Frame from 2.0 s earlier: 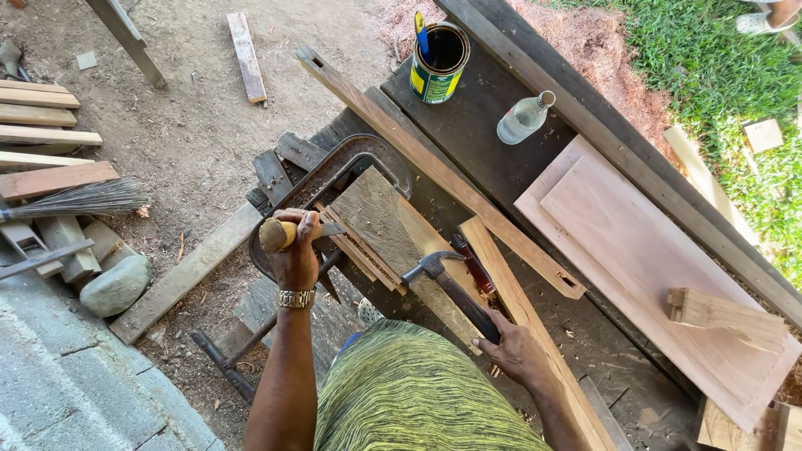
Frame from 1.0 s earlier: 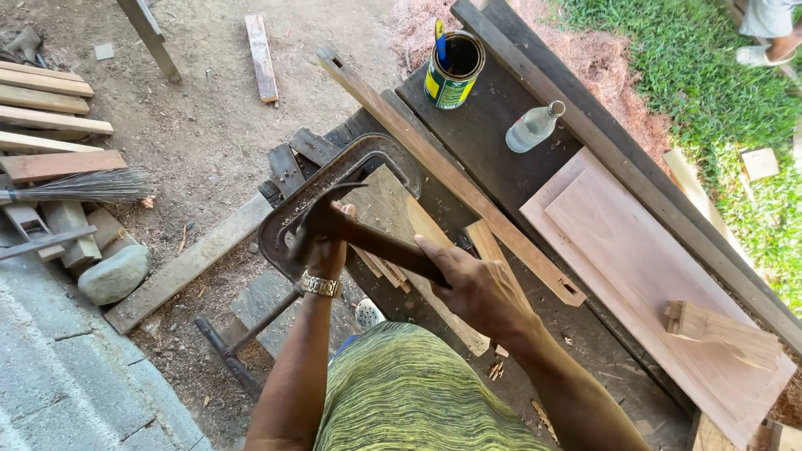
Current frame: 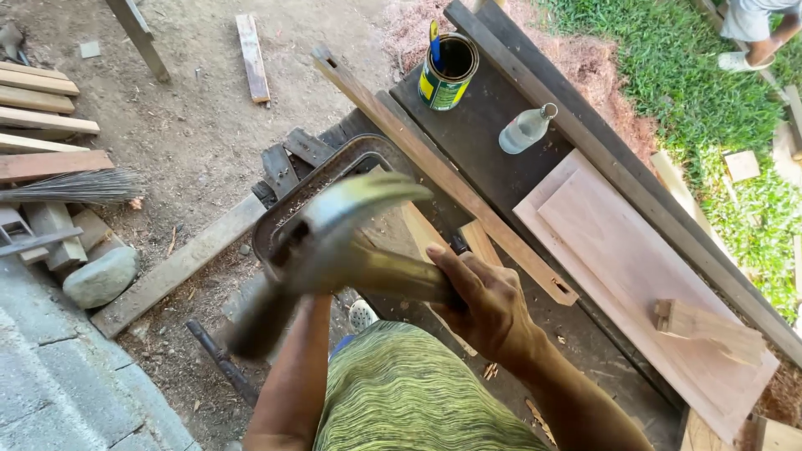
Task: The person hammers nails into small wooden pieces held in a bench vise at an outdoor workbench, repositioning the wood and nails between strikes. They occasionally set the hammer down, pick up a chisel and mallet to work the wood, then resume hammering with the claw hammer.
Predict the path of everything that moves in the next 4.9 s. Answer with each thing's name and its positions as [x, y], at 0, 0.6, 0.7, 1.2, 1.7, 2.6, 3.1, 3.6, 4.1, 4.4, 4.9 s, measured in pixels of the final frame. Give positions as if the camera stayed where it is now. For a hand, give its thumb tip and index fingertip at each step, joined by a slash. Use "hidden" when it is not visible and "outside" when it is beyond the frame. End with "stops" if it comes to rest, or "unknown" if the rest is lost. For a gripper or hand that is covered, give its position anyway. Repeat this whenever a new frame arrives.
claw hammer with dark handle: [363, 267] [391, 244] [402, 248] [418, 254] [404, 257] [347, 265] [285, 259] [326, 252] [411, 243] [455, 239] [441, 244]
wooden-handled chisel: hidden hidden [298, 223] [302, 227] [307, 230] [323, 229] [298, 229] [313, 228] stops
left hand: [351, 211]/[343, 210] [351, 228]/[339, 229] [337, 216]/[327, 222] [322, 211]/[317, 216] [335, 223]/[323, 217] [346, 213]/[338, 217] [342, 213]/[338, 216] [334, 213]/[327, 217] [357, 243]/[352, 239] [321, 215]/[315, 220] [332, 218]/[326, 222]
right hand: [424, 294]/[431, 244] [441, 300]/[440, 253] [444, 301]/[446, 261] [454, 307]/[457, 265] [447, 313]/[452, 265] [415, 299]/[406, 247] [387, 300]/[387, 252] [411, 288]/[408, 248] [442, 301]/[446, 271] [453, 298]/[468, 286] [445, 301]/[459, 285]

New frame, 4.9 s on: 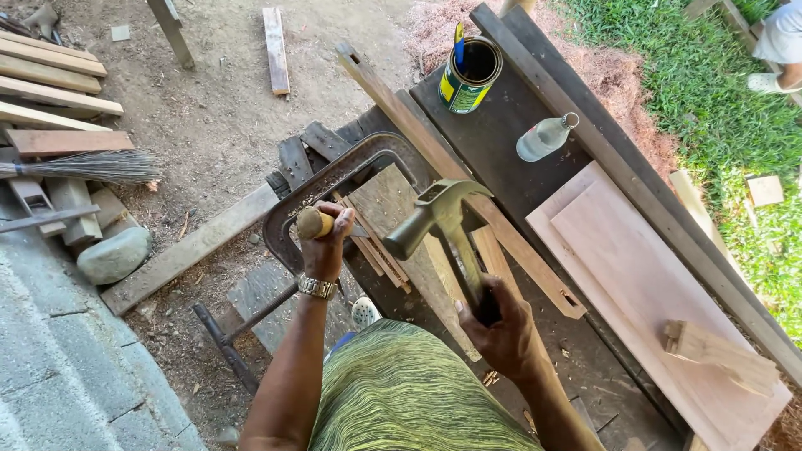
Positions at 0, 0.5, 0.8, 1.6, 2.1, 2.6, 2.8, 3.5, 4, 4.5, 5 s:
claw hammer with dark handle: [459, 248] [431, 254] [427, 257] [382, 265] [383, 262] [366, 252] [374, 248] [380, 259] [380, 245] [411, 266] [425, 259]
left hand: [350, 214]/[343, 217] [354, 217]/[347, 220] [354, 218]/[347, 221] [360, 226]/[358, 223] [360, 231]/[358, 226] [362, 229]/[359, 224] [366, 228]/[360, 226] [365, 226]/[365, 218] [369, 237]/[364, 225] [340, 220]/[348, 209] [350, 231]/[347, 224]
right hand: [459, 306]/[475, 290] [453, 310]/[462, 287] [451, 313]/[459, 287] [438, 307]/[432, 261] [439, 308]/[432, 259] [429, 293]/[415, 246] [437, 290]/[421, 242] [425, 295]/[417, 248] [434, 286]/[426, 241] [447, 306]/[450, 282] [457, 310]/[460, 279]

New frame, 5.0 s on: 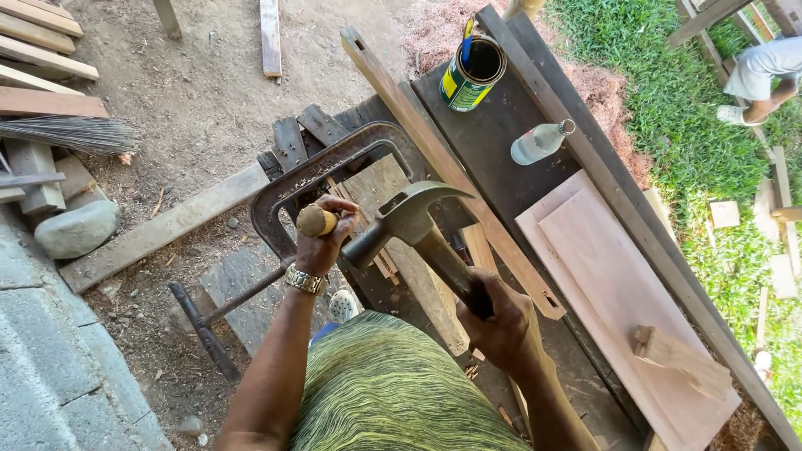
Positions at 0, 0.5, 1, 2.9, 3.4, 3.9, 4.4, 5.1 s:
claw hammer with dark handle: [434, 248] [424, 255] [415, 254] [403, 241] [441, 265] [446, 288] [446, 288] [445, 280]
wooden-handled chisel: [327, 222] [330, 220] [332, 228] hidden [347, 226] [312, 232] [287, 226] [351, 335]
left hand: [354, 217]/[352, 210] [357, 218]/[352, 212] [355, 226]/[351, 215] [361, 214]/[361, 201] [373, 220]/[367, 210] [338, 225]/[332, 216] [317, 218]/[310, 207] [380, 335]/[373, 322]
right hand: [462, 300]/[467, 270] [459, 302]/[463, 270] [454, 304]/[458, 265] [444, 280]/[442, 235] [450, 312]/[458, 305] [440, 329]/[460, 334] [441, 329]/[453, 327] [440, 319]/[457, 323]

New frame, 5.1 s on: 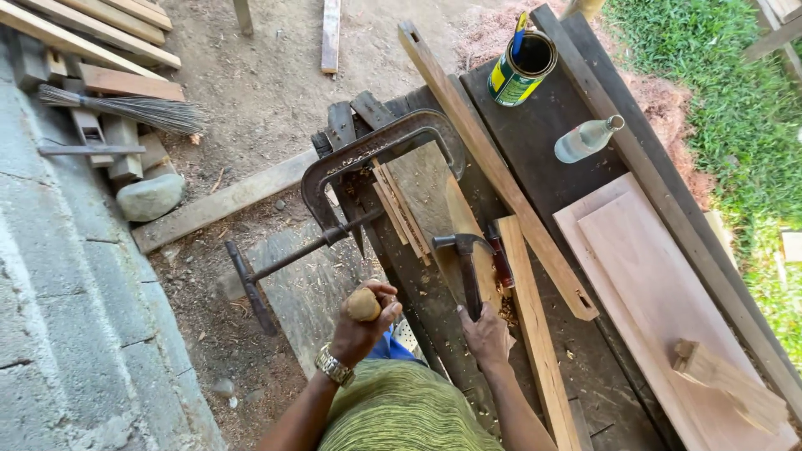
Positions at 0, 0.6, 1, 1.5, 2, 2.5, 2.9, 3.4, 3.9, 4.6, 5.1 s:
claw hammer with dark handle: [469, 272] [464, 271] [465, 276] [467, 286] [467, 277] [467, 277] [468, 276] [468, 276] [470, 275] [435, 232] [406, 226]
wooden-handled chisel: [370, 303] [311, 297] [315, 246] [340, 232] [372, 206] [375, 204] [376, 203] [376, 205] [378, 210] [380, 213] [381, 216]
left hand: [398, 307]/[391, 294] [341, 292]/[333, 275] [335, 257]/[327, 240] [368, 233]/[358, 219] [398, 202]/[390, 202] [403, 200]/[393, 202] [402, 202]/[392, 203] [403, 203]/[394, 204] [404, 207]/[393, 207] [400, 214]/[393, 210] [409, 212]/[400, 214]
right hand: [460, 310]/[477, 317] [455, 301]/[476, 314] [455, 306]/[475, 314] [459, 312]/[478, 323] [461, 310]/[481, 320] [459, 310]/[475, 320] [460, 311]/[479, 324] [460, 310]/[477, 324] [461, 310]/[477, 321] [479, 276]/[482, 234] [464, 267]/[459, 220]

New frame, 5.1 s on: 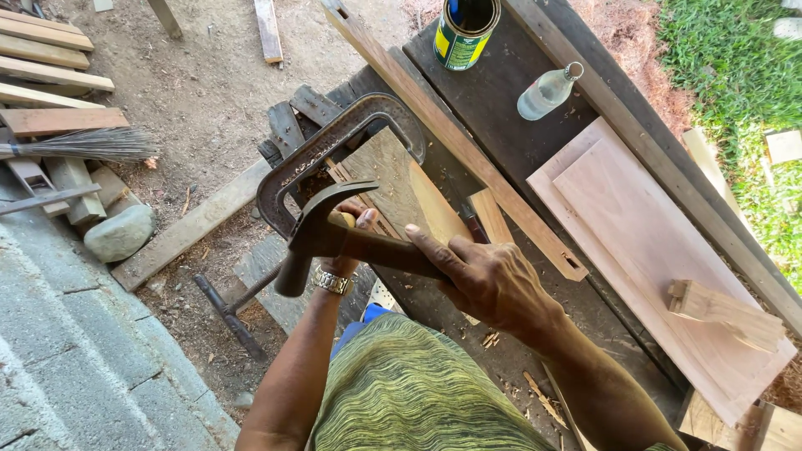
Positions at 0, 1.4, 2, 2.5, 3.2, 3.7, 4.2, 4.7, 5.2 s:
claw hammer with dark handle: [361, 246] [381, 230] [422, 246] [454, 243] [436, 250] [415, 248] [397, 253] [398, 251] [388, 254]
left hand: [373, 212]/[364, 216] [387, 209]/[380, 206] [379, 237]/[377, 225] [363, 219]/[355, 222] [368, 219]/[360, 223] [376, 227]/[368, 224] [377, 232]/[366, 213] stops
right hand: [432, 275]/[415, 230] [448, 268]/[429, 224] [452, 280]/[463, 265] [465, 280]/[475, 257] [458, 286]/[465, 265] [451, 286]/[457, 263] [445, 285]/[451, 269] [449, 284]/[452, 267] [441, 283]/[443, 265]

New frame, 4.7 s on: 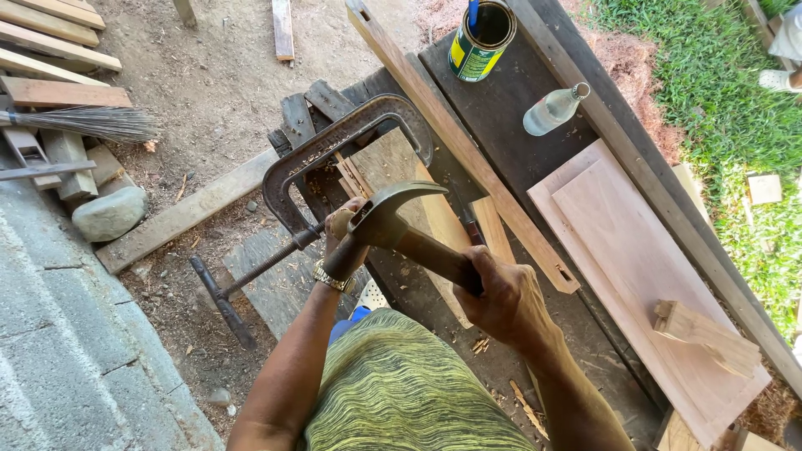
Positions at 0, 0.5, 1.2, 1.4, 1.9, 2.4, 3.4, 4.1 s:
claw hammer with dark handle: [411, 243] [401, 245] [397, 232] [391, 234] [399, 238] [409, 233] [428, 236] [402, 248]
left hand: [380, 226]/[370, 209] [382, 227]/[375, 208] [394, 214]/[386, 215] [396, 214]/[386, 218] [393, 213]/[384, 200] [394, 236]/[384, 220] [379, 221]/[372, 219] [389, 232]/[380, 217]
right hand: [458, 280]/[464, 262] [451, 278]/[455, 260] [450, 262]/[455, 248] [456, 263]/[461, 252] [456, 263]/[463, 254] [460, 266]/[467, 257] [471, 278]/[470, 252] [458, 276]/[461, 260]

